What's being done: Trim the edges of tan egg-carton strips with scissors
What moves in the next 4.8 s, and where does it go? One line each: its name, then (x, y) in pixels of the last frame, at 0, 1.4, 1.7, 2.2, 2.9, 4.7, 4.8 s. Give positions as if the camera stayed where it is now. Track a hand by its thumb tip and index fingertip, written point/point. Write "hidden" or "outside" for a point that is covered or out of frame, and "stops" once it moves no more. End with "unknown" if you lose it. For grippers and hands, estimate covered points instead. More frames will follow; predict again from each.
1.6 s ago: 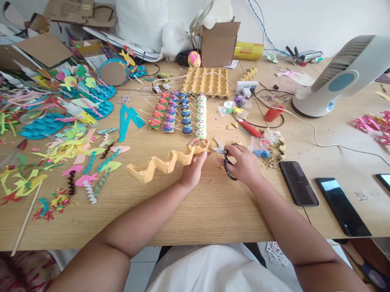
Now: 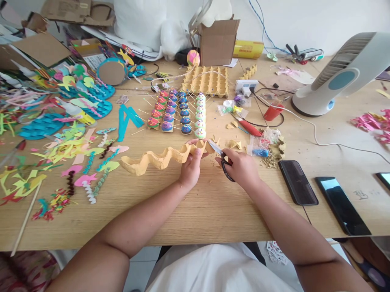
tan egg-carton strip: (169, 157) (184, 171) (195, 178) (206, 180) (207, 181) (213, 178) (222, 176)
black-handled scissors: (222, 156) (224, 153) (222, 155) (223, 152) (223, 151) (239, 147) (244, 145)
left hand: (199, 147)/(199, 140) (209, 157)/(199, 143) (216, 161)/(207, 151) (218, 165)/(212, 154) (219, 166)/(211, 158) (219, 167)/(213, 150) (217, 162)/(212, 144)
right hand: (217, 157)/(222, 156) (218, 159)/(221, 151) (216, 163)/(219, 152) (219, 163)/(220, 151) (220, 160)/(220, 151) (229, 144)/(231, 144) (233, 141)/(235, 143)

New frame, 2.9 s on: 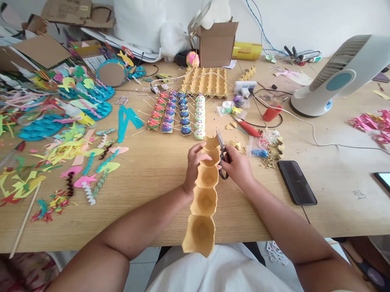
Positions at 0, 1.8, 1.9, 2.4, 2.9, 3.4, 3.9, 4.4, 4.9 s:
tan egg-carton strip: (207, 182) (212, 179) (222, 176) (210, 164) (194, 159) stops
black-handled scissors: (222, 152) (238, 147) (243, 146) (247, 142) (226, 152) (234, 149) (228, 153) stops
left hand: (219, 167)/(211, 159) (218, 167)/(213, 150) (217, 163)/(211, 145) (208, 149)/(216, 149) (195, 144)/(208, 143) (197, 145)/(209, 143) (197, 145)/(208, 145) (198, 145)/(206, 146) (198, 144)/(205, 147)
right hand: (219, 160)/(219, 151) (229, 145)/(230, 145) (233, 142)/(234, 143) (238, 138)/(240, 140) (216, 160)/(221, 152) (224, 152)/(227, 150) (217, 158)/(223, 148) (220, 155)/(223, 146) (221, 154)/(224, 148)

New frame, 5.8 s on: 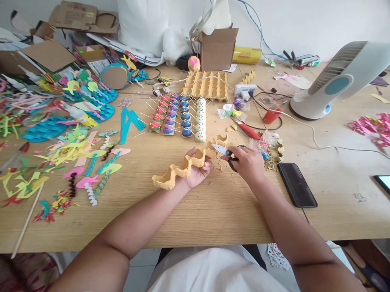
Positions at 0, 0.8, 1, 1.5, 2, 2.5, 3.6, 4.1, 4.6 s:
tan egg-carton strip: (193, 161) (208, 162) (212, 162) (221, 158) (223, 149) (200, 140) (203, 145) stops
black-handled scissors: (228, 154) (229, 153) (229, 152) (236, 149) (244, 147) (223, 160) (217, 165) stops
left hand: (199, 146)/(204, 149) (203, 148)/(207, 142) (206, 151)/(206, 138) (213, 156)/(210, 141) (216, 157)/(222, 151) (193, 145)/(204, 145) (197, 150)/(211, 143) stops
right hand: (224, 154)/(227, 151) (216, 160)/(222, 154) (216, 161)/(222, 155) (221, 156)/(228, 150) (229, 148)/(234, 145) (217, 164)/(219, 157) (212, 167)/(217, 166) (216, 165)/(217, 161) (217, 165)/(217, 160)

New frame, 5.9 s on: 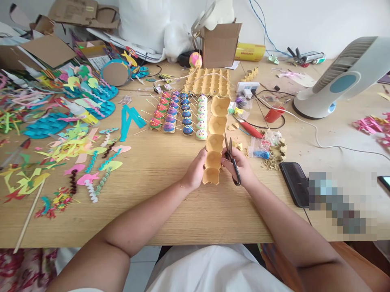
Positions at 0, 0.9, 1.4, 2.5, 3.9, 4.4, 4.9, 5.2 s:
tan egg-carton strip: (215, 142) (215, 141) (209, 135) (209, 133) (204, 137) (210, 145) (217, 140) (226, 149)
black-handled scissors: (230, 157) (235, 156) (230, 161) (225, 161) (234, 154) (234, 157) (237, 153) (243, 150)
left hand: (207, 148)/(217, 148) (216, 155)/(217, 147) (209, 151)/(203, 140) (209, 153)/(200, 139) (207, 151)/(204, 142) (208, 151)/(212, 149) (217, 160)/(209, 140) (228, 174)/(222, 151)
right hand: (219, 159)/(224, 157) (222, 156)/(227, 153) (220, 162)/(224, 164) (213, 164)/(220, 168) (224, 150)/(226, 158) (222, 155)/(227, 153) (229, 149)/(227, 154) (231, 147)/(233, 150)

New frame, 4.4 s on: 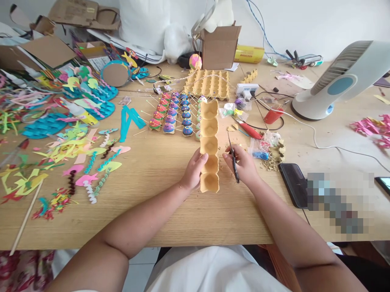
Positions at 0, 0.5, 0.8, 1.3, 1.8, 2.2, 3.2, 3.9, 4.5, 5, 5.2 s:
tan egg-carton strip: (210, 146) (217, 141) (226, 150) (211, 151) (210, 156) (209, 156) (209, 154) (209, 156) (212, 160) (222, 178) (220, 181)
black-handled scissors: (233, 157) (237, 154) (242, 151) (233, 155) (232, 162) (231, 162) (227, 161) (231, 155) (244, 147) (243, 149) (241, 150)
left hand: (208, 152)/(212, 150) (217, 161)/(208, 141) (227, 174)/(222, 152) (210, 152)/(211, 143) (213, 153)/(211, 146) (213, 152)/(211, 147) (210, 151)/(209, 145) (208, 148)/(211, 146) (213, 153)/(214, 150) (220, 159)/(221, 153) (217, 156)/(223, 155)
right hand: (222, 156)/(226, 154) (229, 150)/(227, 155) (231, 148)/(232, 150) (220, 154)/(225, 158) (220, 161)/(228, 169) (218, 162)/(230, 169) (216, 159)/(226, 167) (218, 157)/(224, 156) (234, 143)/(236, 147) (229, 149)/(235, 148) (227, 151)/(233, 149)

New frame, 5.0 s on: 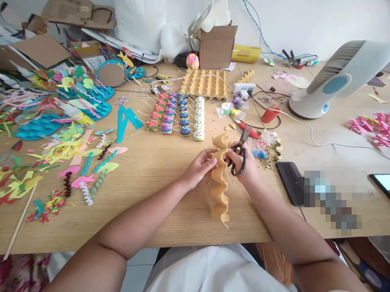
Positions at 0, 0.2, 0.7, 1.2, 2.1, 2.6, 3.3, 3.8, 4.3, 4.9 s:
tan egg-carton strip: (219, 177) (218, 180) (202, 171) (190, 170) (190, 170) (192, 169) (193, 169) (196, 169) (195, 169) (200, 175)
black-handled scissors: (240, 148) (238, 150) (233, 153) (220, 160) (220, 161) (219, 160) (219, 161) (219, 161) (222, 159) (240, 147)
left hand: (217, 158)/(218, 152) (214, 156)/(221, 154) (197, 142)/(212, 148) (193, 142)/(199, 148) (192, 142)/(200, 150) (193, 142)/(200, 147) (194, 142)/(201, 146) (195, 143)/(203, 147) (195, 143)/(204, 147) (208, 150)/(219, 159)
right hand: (226, 148)/(232, 147) (224, 150)/(231, 148) (219, 155)/(227, 150) (214, 164)/(220, 164) (210, 164)/(216, 165) (207, 163)/(213, 165) (210, 159)/(213, 165) (209, 159)/(212, 164) (214, 155)/(216, 162) (223, 151)/(234, 145)

